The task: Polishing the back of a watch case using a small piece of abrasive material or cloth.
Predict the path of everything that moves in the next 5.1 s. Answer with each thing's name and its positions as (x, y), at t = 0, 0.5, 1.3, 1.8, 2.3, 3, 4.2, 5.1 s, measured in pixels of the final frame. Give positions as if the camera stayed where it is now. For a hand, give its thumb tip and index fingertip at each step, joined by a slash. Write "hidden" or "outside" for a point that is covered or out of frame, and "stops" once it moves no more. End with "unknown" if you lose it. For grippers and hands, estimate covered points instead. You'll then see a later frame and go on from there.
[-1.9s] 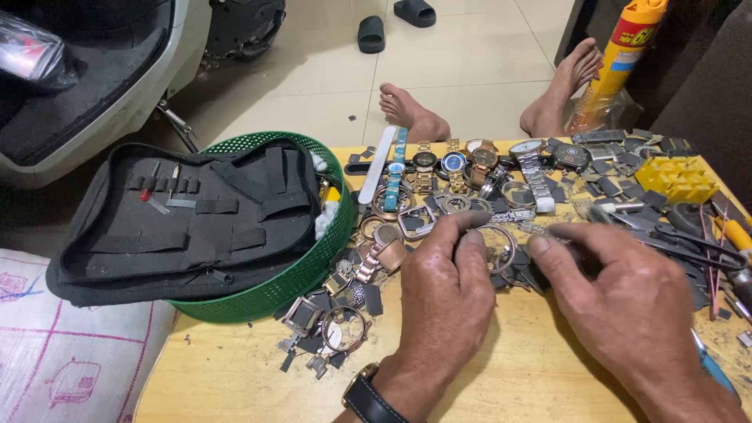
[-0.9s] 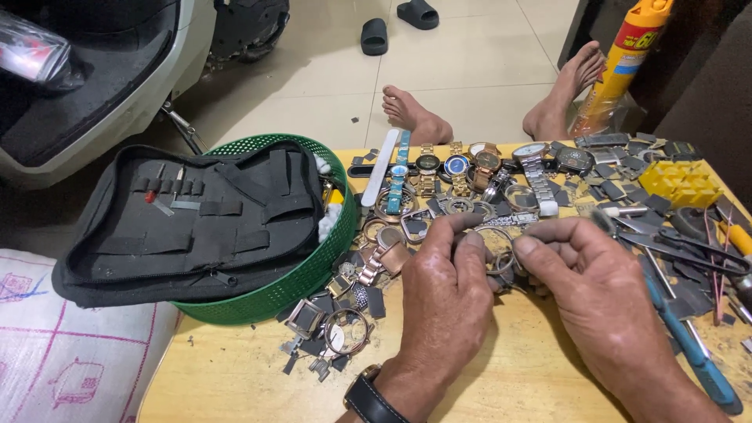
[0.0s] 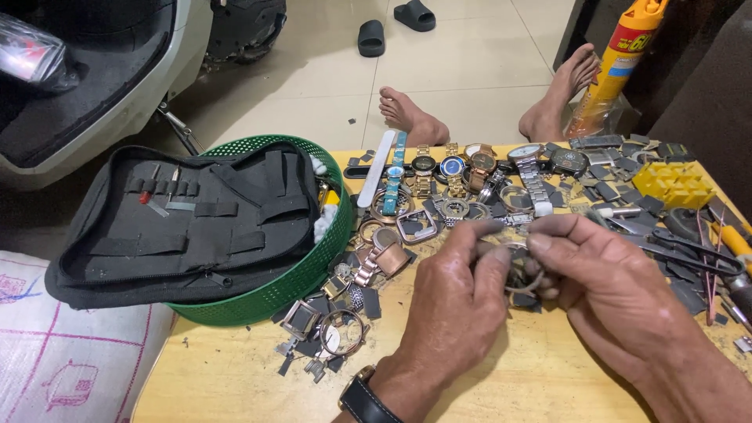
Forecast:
round metal watch case: (519, 268) (532, 278) (525, 269) (519, 271) (528, 271) (505, 260) (505, 254) (492, 248)
small dark sandpaper piece: (529, 241) (525, 242) (531, 237) (530, 244) (539, 234) (532, 241) (529, 235) (511, 242)
left hand: (503, 257)/(506, 230) (518, 266)/(507, 216) (505, 265)/(495, 236) (506, 269)/(494, 241) (515, 275)/(509, 249) (514, 271)/(509, 268) (498, 257)/(502, 261) (489, 254)/(495, 248)
right hand: (544, 243)/(532, 230) (544, 241)/(531, 224) (545, 238)/(519, 228) (544, 243)/(514, 229) (556, 231)/(541, 217) (557, 232)/(539, 224) (544, 238)/(544, 218) (534, 251)/(521, 236)

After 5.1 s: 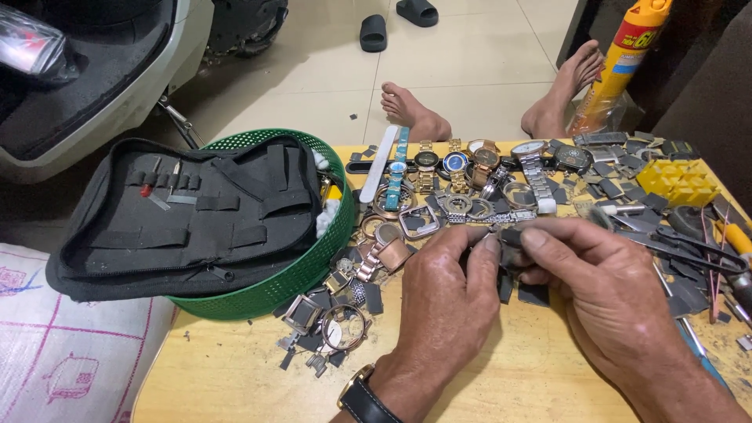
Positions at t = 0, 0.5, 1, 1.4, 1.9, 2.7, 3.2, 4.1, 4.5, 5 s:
round metal watch case: (493, 243) (503, 244) (506, 245) (494, 238) (484, 235) (514, 250) (486, 234) stops
small dark sandpaper piece: (512, 237) (512, 232) (516, 235) (547, 216) (513, 263) (523, 243) (540, 280) hidden hidden hidden
left hand: (490, 249)/(496, 243) (500, 254)/(510, 252) (505, 259)/(517, 257) (491, 248)/(499, 241) (484, 243)/(490, 236) (507, 258)/(519, 261) (485, 239)/(492, 239) stops
right hand: (535, 246)/(523, 231) (528, 240)/(522, 232) (531, 238)/(518, 251) (552, 237)/(559, 227) (509, 286)/(521, 273) (534, 253)/(533, 238) (522, 294)/(541, 282) (545, 256)/(558, 240) (550, 254)/(570, 263) (507, 277)/(539, 244)

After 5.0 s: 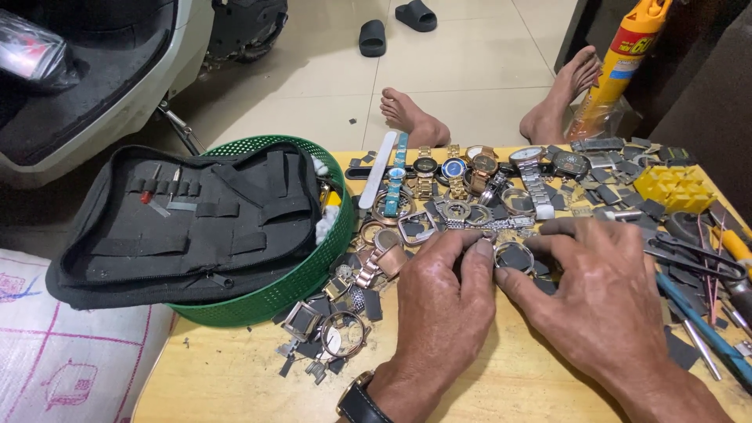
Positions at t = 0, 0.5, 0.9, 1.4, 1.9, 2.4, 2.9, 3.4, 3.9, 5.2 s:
round metal watch case: (486, 240) (485, 239) (486, 240) (491, 241) (480, 239) (499, 246) (509, 250) (514, 250) (518, 255) (516, 256)
folded dark sandpaper piece: hidden hidden (514, 258) (523, 252) (508, 254) (531, 237) (527, 238) (522, 240) (524, 250) (524, 247)
left hand: (483, 250)/(488, 244) (483, 249)/(488, 244) (483, 251)/(490, 245) (487, 253)/(495, 246) (493, 261)/(487, 228) (508, 258)/(516, 262) (507, 265)/(517, 270) (508, 265)/(523, 263) (509, 270)/(526, 268) (509, 271)/(522, 276)
right hand: (504, 281)/(535, 249) (526, 266)/(527, 238) (533, 258)/(538, 252) (555, 252)/(564, 234) (532, 252)/(532, 247) (547, 249)/(535, 248) (543, 245)/(548, 236) (533, 253)/(533, 235) (537, 259)/(535, 236) (536, 247)/(541, 245)

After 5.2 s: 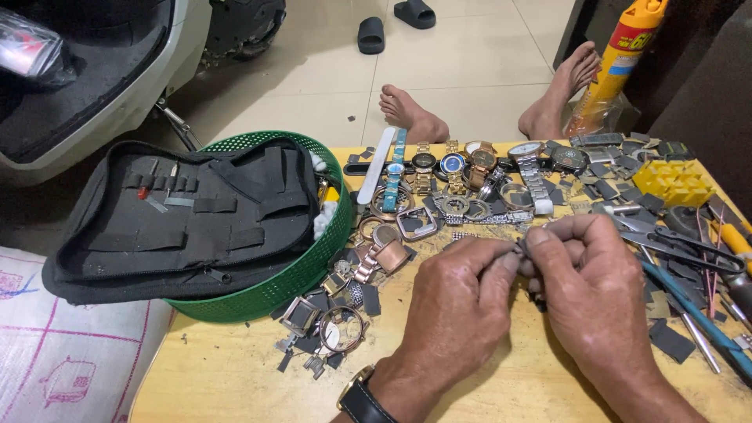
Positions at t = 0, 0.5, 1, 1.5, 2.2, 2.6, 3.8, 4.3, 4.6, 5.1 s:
left hand: (510, 265)/(523, 270) (510, 267)/(526, 277) (512, 263)/(526, 267) (510, 261)/(524, 260) (517, 265)/(530, 262) (517, 265)/(534, 275) (502, 256)/(512, 248) (499, 253)/(512, 249) (497, 256)/(511, 244) (503, 260)/(515, 255)
right hand: (537, 242)/(542, 240) (531, 238)/(527, 231) (524, 242)/(510, 246) (531, 237)/(521, 235) (531, 241)/(515, 224) (532, 235)/(508, 230) (560, 241)/(535, 229) (531, 243)/(517, 222) (529, 248)/(507, 230) (525, 242)/(523, 221)

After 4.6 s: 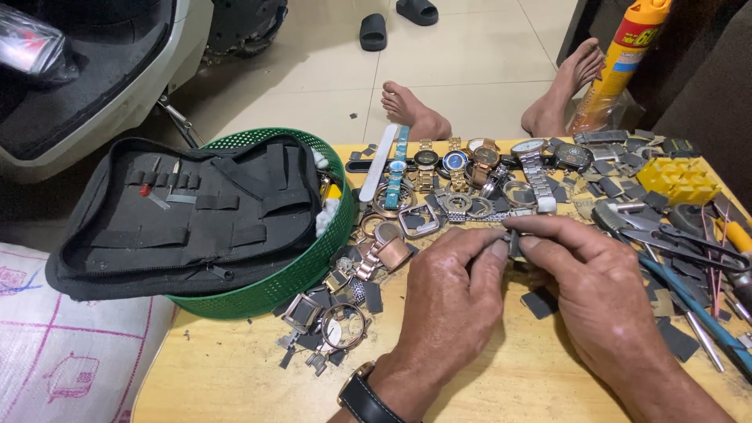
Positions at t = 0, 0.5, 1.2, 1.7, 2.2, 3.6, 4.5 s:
round metal watch case: (506, 240) (512, 242) (512, 245) (514, 241) (509, 244) (518, 250) (512, 243)
folded dark sandpaper piece: (513, 243) (514, 234) (514, 235) (526, 226) (514, 236) (521, 225) (529, 227)
left hand: (499, 254)/(513, 243) (505, 258)/(517, 253) (504, 261)/(515, 261) (501, 254)/(514, 250) (498, 249)/(508, 251) (503, 260)/(526, 256) (500, 249)/(510, 252)
right hand: (530, 246)/(509, 228) (527, 240)/(525, 219) (522, 243)/(519, 228) (536, 233)/(536, 213) (524, 245)/(521, 229) (539, 230)/(525, 220) (549, 224)/(522, 209)

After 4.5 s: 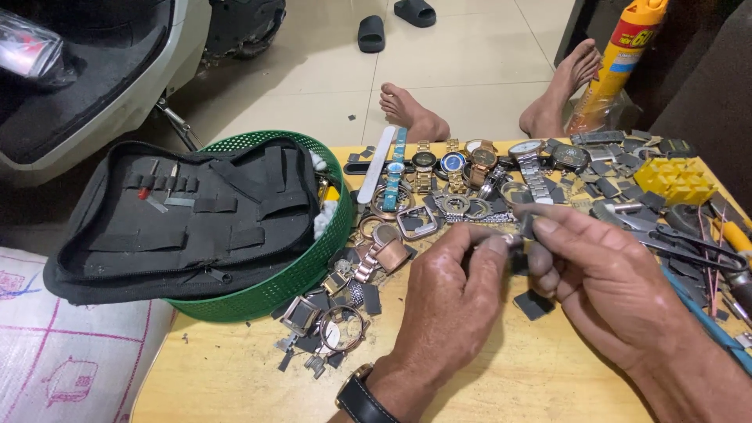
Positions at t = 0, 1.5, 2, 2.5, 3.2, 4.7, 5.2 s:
folded dark sandpaper piece: (528, 227) (514, 233) (512, 234) (526, 241) (523, 232) (507, 228) (506, 230)
left hand: (499, 250)/(509, 252) (487, 240)/(502, 249) (477, 232)/(494, 246) (488, 232)/(504, 253) (490, 231)/(506, 242) (490, 239)/(503, 250) (494, 235)/(507, 241)
right hand: (548, 224)/(521, 209) (529, 234)/(512, 235) (531, 235)/(513, 245) (541, 238)/(520, 245) (539, 224)/(524, 236) (518, 229)/(512, 213) (517, 233)/(515, 221)

